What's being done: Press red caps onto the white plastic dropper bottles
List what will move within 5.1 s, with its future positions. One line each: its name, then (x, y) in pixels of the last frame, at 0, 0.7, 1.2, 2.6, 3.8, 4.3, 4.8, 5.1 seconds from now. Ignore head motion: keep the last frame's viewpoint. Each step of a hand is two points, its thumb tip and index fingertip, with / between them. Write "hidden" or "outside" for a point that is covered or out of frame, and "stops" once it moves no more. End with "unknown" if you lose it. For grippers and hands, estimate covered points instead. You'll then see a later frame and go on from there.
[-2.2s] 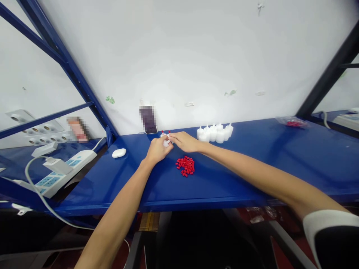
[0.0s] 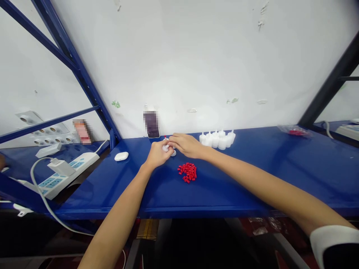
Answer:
white dropper bottle: (173, 152) (173, 152) (173, 152) (173, 152) (173, 152) (173, 152) (173, 152) (167, 149)
white dropper bottle: (165, 148) (160, 142) (167, 144) hidden hidden hidden hidden hidden
small red cap: hidden hidden hidden (177, 153) (167, 141) hidden hidden hidden
left hand: (171, 148)/(171, 149) (163, 141)/(163, 143) (161, 145)/(162, 145) (165, 147)/(167, 145) (169, 147)/(171, 139) (167, 146)/(169, 137) (157, 144)/(160, 139) (159, 146)/(162, 140)
right hand: (170, 143)/(171, 147) (159, 139)/(161, 143) (167, 143)/(173, 145) (178, 157)/(178, 159) (169, 145)/(168, 145) (165, 142)/(166, 146) (166, 144)/(171, 145) (164, 143)/(167, 140)

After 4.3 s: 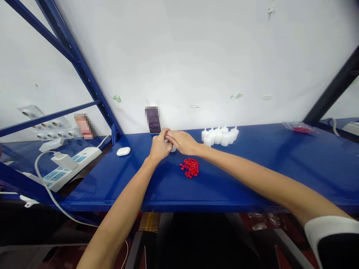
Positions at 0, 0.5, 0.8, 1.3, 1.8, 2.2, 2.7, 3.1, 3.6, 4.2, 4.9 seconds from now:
white dropper bottle: (173, 149) (173, 149) (169, 143) stops
white dropper bottle: (208, 140) (208, 140) (208, 141) (208, 141) (198, 146) (190, 143) (176, 136) (169, 142) (172, 140) (169, 138) (172, 141)
left hand: (169, 140)/(171, 132) (159, 139)/(161, 133) (161, 140)/(164, 135) (160, 134)/(164, 135) (166, 136)/(169, 137) (172, 139)/(172, 136) (176, 146)/(174, 130) (176, 143)/(170, 129) (177, 142)/(176, 133) (173, 140)/(172, 133) (177, 143)/(177, 139)
right hand: (167, 136)/(168, 141) (168, 139)/(173, 140) (165, 138)/(169, 135) (209, 138)/(206, 135) (197, 147)/(193, 143) (190, 148)/(185, 143) (170, 143)/(171, 130) (170, 137)/(167, 128) (172, 136)/(170, 126) (180, 163)/(183, 165) (179, 138)/(179, 135)

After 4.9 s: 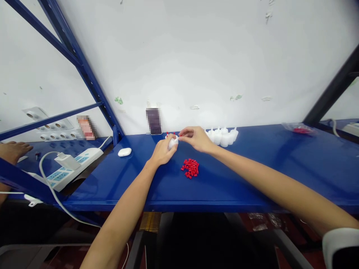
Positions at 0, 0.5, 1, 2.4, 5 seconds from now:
white dropper bottle: (173, 143) (173, 144) (179, 135) hidden hidden
white dropper bottle: hidden hidden (159, 138) (173, 147) (175, 144)
left hand: (177, 144)/(177, 140) (177, 145)/(177, 142) (168, 138)/(164, 139) (178, 147)/(175, 151) (185, 163)/(186, 162)
right hand: (179, 139)/(179, 136) (177, 140)/(181, 146) (179, 132)/(184, 139) (179, 140)/(178, 142) unknown

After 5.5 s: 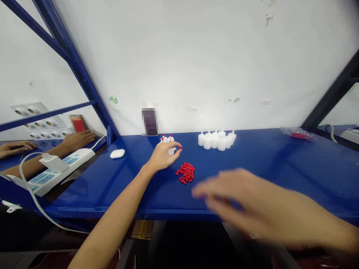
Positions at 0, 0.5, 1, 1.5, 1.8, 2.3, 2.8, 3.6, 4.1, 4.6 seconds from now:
white dropper bottle: (171, 150) (171, 148) (170, 147) (170, 147) (168, 147) (169, 141) hidden hidden hidden hidden
white dropper bottle: hidden hidden hidden hidden hidden hidden hidden (194, 143) (184, 141) (184, 148)
small red cap: (181, 150) (181, 145) (173, 147) hidden hidden hidden hidden hidden hidden hidden
left hand: (181, 151)/(182, 149) (179, 149)/(179, 139) (175, 150)/(177, 138) (176, 150)/(178, 138) (171, 149)/(175, 138) (153, 139)/(154, 135) (154, 139)/(156, 142) (166, 145)/(164, 151) (172, 148)/(170, 148) (177, 154)/(176, 149)

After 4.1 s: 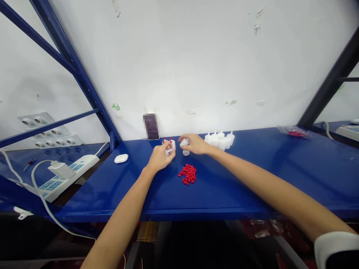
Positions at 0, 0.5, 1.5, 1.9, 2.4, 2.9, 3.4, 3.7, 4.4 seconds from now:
white dropper bottle: (185, 143) (184, 150) (178, 146) (176, 147) (177, 148) (175, 149) stops
small red cap: hidden hidden hidden hidden hidden hidden hidden (185, 164) (187, 146)
left hand: (174, 151)/(172, 151) (178, 156)/(177, 151) (177, 154)/(176, 143) (179, 155)/(178, 144) (180, 156)/(178, 141) (180, 151)/(180, 143) (179, 155)/(179, 148) stops
right hand: (183, 148)/(179, 143) (185, 154)/(180, 149) (173, 150)/(174, 140) (174, 148)/(172, 138) (175, 147)/(172, 137) (178, 141)/(181, 127) (189, 162)/(183, 164) (189, 163)/(184, 166) (188, 151)/(188, 150)

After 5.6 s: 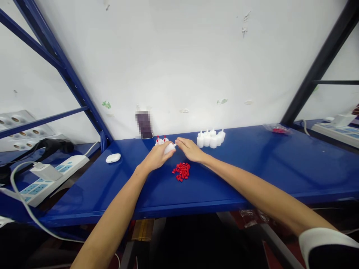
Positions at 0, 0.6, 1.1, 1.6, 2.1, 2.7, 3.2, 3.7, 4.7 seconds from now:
white dropper bottle: hidden (162, 147) (166, 151) (166, 152) (167, 150) (172, 140) hidden hidden hidden
white dropper bottle: hidden hidden hidden hidden hidden (153, 144) (155, 146) (157, 147) (171, 152)
small red cap: hidden hidden (178, 160) (180, 151) (174, 147) hidden hidden hidden hidden
small red cap: hidden hidden hidden hidden hidden hidden (181, 161) (180, 158) (176, 148)
left hand: (174, 149)/(173, 145) (169, 146)/(165, 152) (173, 150)/(167, 155) (174, 152)/(169, 155) (175, 151)/(171, 153) (160, 141)/(160, 144) (160, 142)/(160, 146) (162, 145)/(162, 147) (176, 153)/(173, 152)
right hand: (175, 138)/(181, 146) (178, 155)/(180, 156) (180, 160)/(177, 163) (181, 154)/(180, 155) (174, 146)/(176, 149) (173, 135)/(180, 142) (172, 148)/(179, 151) (181, 158)/(180, 158) (176, 148)/(176, 149)

